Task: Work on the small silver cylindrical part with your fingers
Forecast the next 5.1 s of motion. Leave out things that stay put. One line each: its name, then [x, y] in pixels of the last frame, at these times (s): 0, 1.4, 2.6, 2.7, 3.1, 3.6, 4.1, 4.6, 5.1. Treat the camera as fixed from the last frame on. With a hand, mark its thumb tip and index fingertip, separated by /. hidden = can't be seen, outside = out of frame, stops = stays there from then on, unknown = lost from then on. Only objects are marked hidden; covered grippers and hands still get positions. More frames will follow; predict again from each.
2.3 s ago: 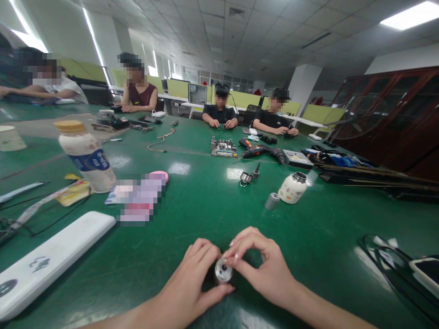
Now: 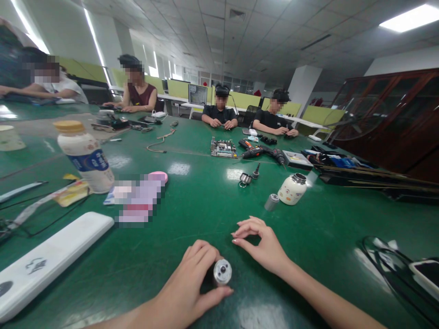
right hand: [233, 241]/[235, 238] [237, 231]/[242, 233] [219, 269]/[217, 266] [229, 251]/[226, 248] [234, 241]/[232, 237] [218, 276]/[221, 270] [221, 272]/[221, 272] [235, 234]/[238, 231] [223, 263]/[226, 262]

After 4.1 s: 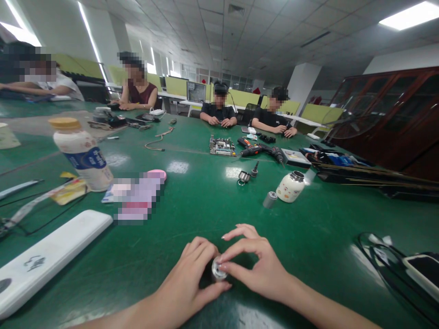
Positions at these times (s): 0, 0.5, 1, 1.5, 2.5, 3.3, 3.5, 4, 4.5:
right hand: [219, 268]/[219, 267] [234, 231]/[237, 228] [222, 259]/[225, 258] [219, 272]/[220, 265] [233, 238]/[234, 238] [222, 265]/[225, 276] [221, 265]/[222, 277] [220, 275]/[220, 275] [231, 243]/[238, 246]

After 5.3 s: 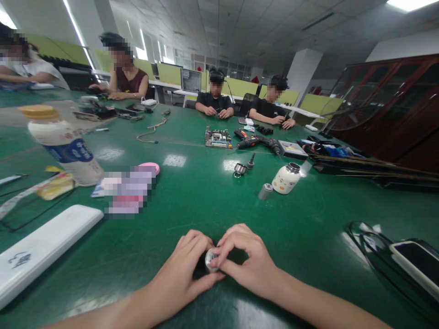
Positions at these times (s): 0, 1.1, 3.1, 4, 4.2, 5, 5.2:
small silver cylindrical motor: [213, 260] [214, 260] [214, 262] [213, 259] [215, 256] [213, 248] [213, 248]
right hand: [211, 259]/[220, 266] [226, 232]/[238, 241] [212, 274]/[207, 257] [212, 278]/[211, 250] [211, 272]/[208, 251] [209, 266]/[210, 244] [210, 267]/[210, 246]

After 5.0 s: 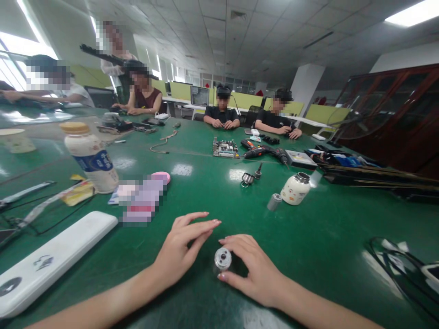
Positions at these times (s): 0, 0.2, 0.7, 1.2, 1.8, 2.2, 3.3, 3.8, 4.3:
small silver cylindrical motor: [222, 260] [222, 261] [222, 260] [222, 248] stops
left hand: [208, 236]/[221, 228] [207, 241]/[219, 234] [212, 239]/[221, 231] [220, 246]/[227, 240] [219, 245]/[227, 237] [217, 246]/[224, 239] [220, 244]/[223, 246] [211, 230]/[212, 232] [213, 231]/[217, 231]
right hand: [218, 281]/[219, 256] [218, 281]/[218, 258] [217, 280]/[216, 254] [221, 262]/[218, 247] [218, 263]/[218, 247] [217, 262]/[218, 249] [218, 264]/[218, 249] stops

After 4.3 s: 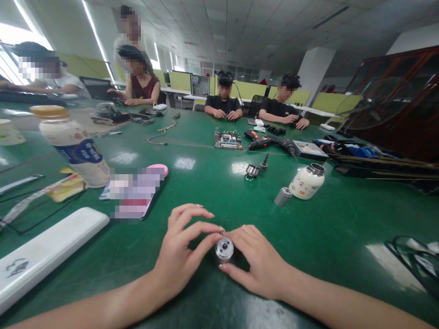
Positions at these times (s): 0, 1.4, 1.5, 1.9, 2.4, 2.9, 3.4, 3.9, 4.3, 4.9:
left hand: [215, 230]/[219, 230] [223, 247]/[227, 245] [222, 246]/[227, 244] [213, 226]/[215, 226] [223, 248]/[226, 244] [222, 247]/[227, 234] [222, 248]/[228, 239] [208, 230]/[206, 235] [210, 223]/[209, 226] [220, 247]/[222, 252]

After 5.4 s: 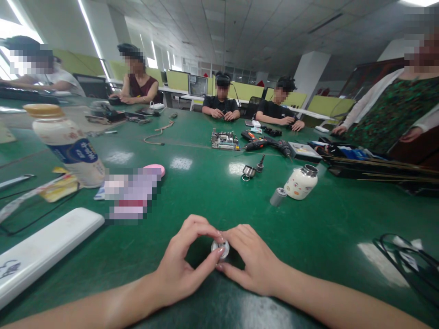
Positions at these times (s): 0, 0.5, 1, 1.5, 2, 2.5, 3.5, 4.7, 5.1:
left hand: [216, 247]/[221, 240] [206, 229]/[206, 225] [208, 230]/[206, 229] [214, 246]/[225, 237] [215, 244]/[221, 243] [206, 227]/[207, 222] [215, 245]/[217, 250] [208, 227]/[206, 224] [220, 244]/[219, 243]

